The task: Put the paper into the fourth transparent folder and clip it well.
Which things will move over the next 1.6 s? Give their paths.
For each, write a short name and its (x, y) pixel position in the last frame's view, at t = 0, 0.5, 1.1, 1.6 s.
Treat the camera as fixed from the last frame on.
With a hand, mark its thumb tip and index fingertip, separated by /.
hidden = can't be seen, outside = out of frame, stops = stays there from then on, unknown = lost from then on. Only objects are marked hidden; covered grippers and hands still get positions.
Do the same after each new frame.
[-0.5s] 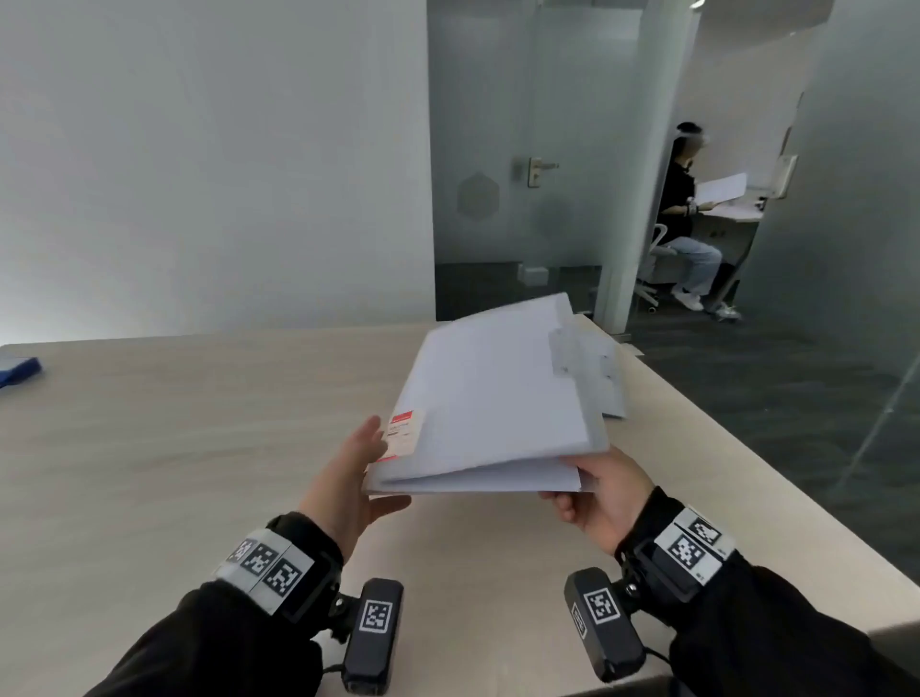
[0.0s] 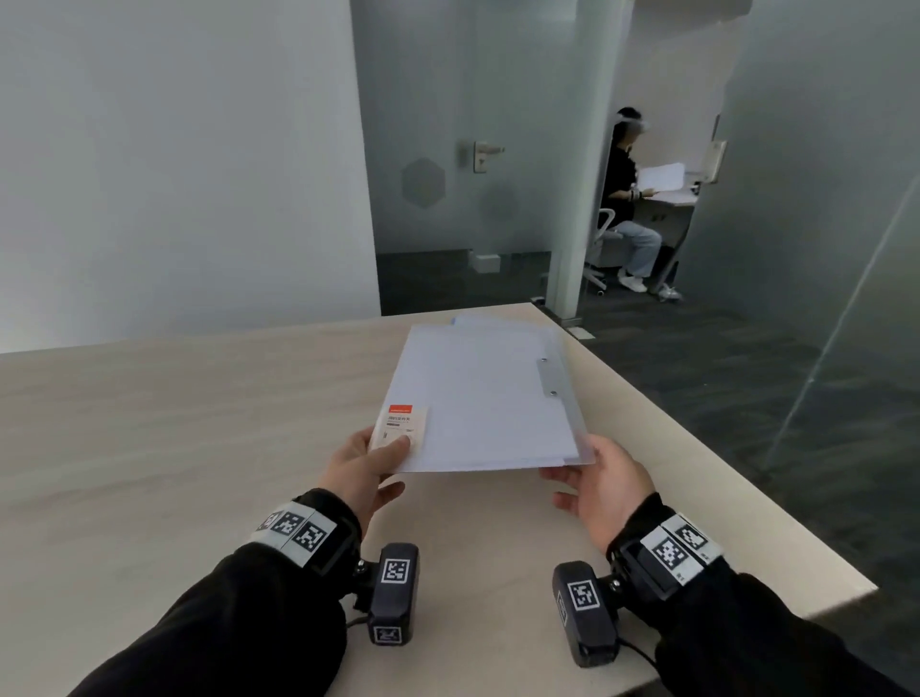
transparent folder with paper and red label: (482, 398) (515, 344) (505, 352) (444, 393)
stack of transparent folders with paper: (497, 322) (504, 364) (509, 401) (457, 457)
left hand: (405, 444)/(397, 429) (462, 373)/(444, 364) (465, 363)/(450, 368) (395, 423)/(387, 422)
right hand: (575, 437)/(544, 432) (576, 391)/(563, 376) (558, 380)/(573, 357) (505, 419)/(512, 393)

